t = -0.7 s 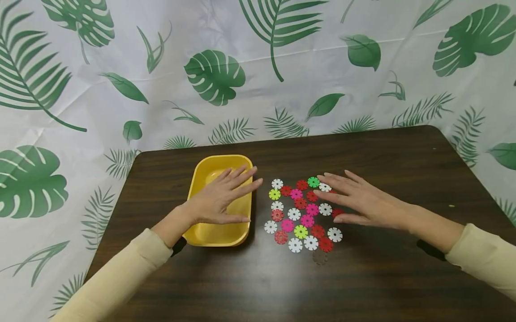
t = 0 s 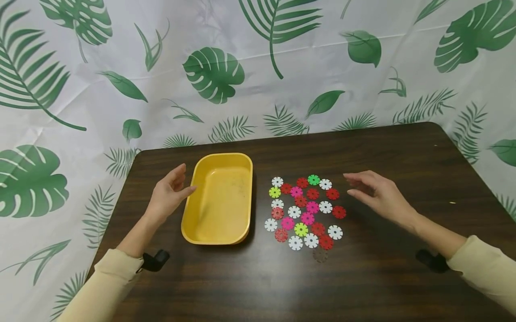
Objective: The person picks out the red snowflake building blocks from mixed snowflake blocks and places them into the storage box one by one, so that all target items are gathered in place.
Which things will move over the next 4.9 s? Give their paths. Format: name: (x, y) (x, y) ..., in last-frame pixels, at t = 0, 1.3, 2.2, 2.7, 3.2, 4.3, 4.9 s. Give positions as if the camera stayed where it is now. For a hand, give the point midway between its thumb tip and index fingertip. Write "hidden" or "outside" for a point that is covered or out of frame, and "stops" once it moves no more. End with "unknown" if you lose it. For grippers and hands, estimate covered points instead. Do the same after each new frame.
red snowflake block: (339, 213) (339, 213) (339, 212) (339, 211) (339, 211) (331, 201) (288, 179)
left hand: (193, 176) (193, 189) stops
right hand: (350, 186) (342, 205) (341, 209) (339, 210) (339, 211) (333, 197) (292, 175)

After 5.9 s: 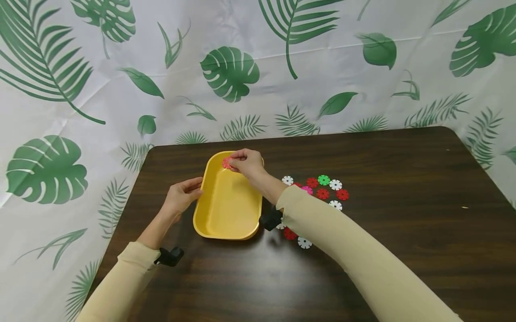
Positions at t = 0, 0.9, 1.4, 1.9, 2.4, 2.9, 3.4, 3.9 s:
red snowflake block: (229, 164) (225, 171) stops
right hand: (232, 160) (228, 168) (229, 170) (229, 171) (229, 170) (230, 169) (230, 164) (234, 154)

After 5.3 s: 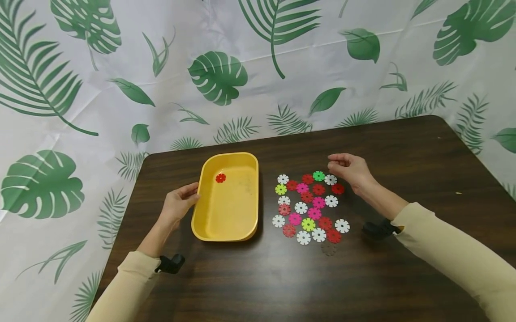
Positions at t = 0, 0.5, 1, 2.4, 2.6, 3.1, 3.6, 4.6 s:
red snowflake block: (338, 190) (338, 190) (338, 190) (338, 189) (338, 189) (339, 189) (340, 189) (289, 169)
right hand: (331, 161) (342, 178) (341, 183) (339, 188) (338, 188) (340, 187) (342, 187) (293, 164)

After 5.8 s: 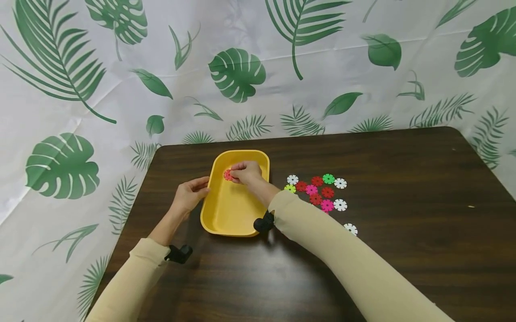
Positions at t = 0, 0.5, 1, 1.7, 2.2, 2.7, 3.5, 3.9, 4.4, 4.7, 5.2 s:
red snowflake block: (229, 175) (228, 181) (230, 186) stops
right hand: (233, 171) (231, 177) (232, 180) (235, 177) (237, 161) (277, 161) (337, 197) (343, 219) (344, 231) (343, 235) (342, 237)

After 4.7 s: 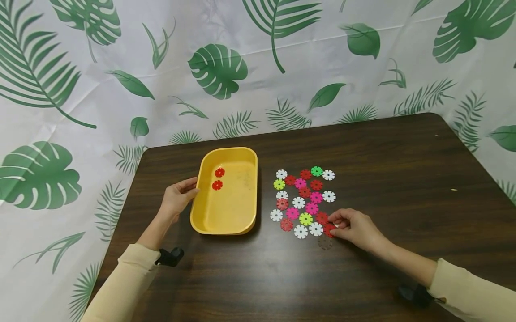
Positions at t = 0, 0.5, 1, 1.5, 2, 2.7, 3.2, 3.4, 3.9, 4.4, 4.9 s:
red snowflake block: (330, 231) (330, 231) (329, 232) (330, 232) (332, 229) (324, 209) (306, 178) (289, 177) (245, 176) (222, 187) (219, 194)
right hand: (332, 226) (331, 228) (331, 231) (332, 228) (334, 226) (328, 206) (309, 175) (292, 173) (249, 172) (225, 183) (222, 190)

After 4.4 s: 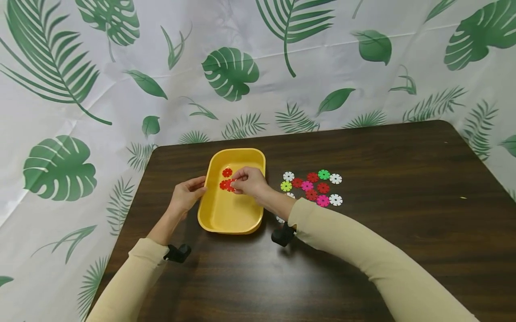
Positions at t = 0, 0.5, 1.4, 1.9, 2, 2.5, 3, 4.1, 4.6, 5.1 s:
red snowflake block: (231, 186) (227, 193) (223, 197) stops
right hand: (234, 182) (230, 189) (225, 193) (225, 192) (225, 192) (225, 192) (225, 193) (223, 184) (251, 167) (312, 178)

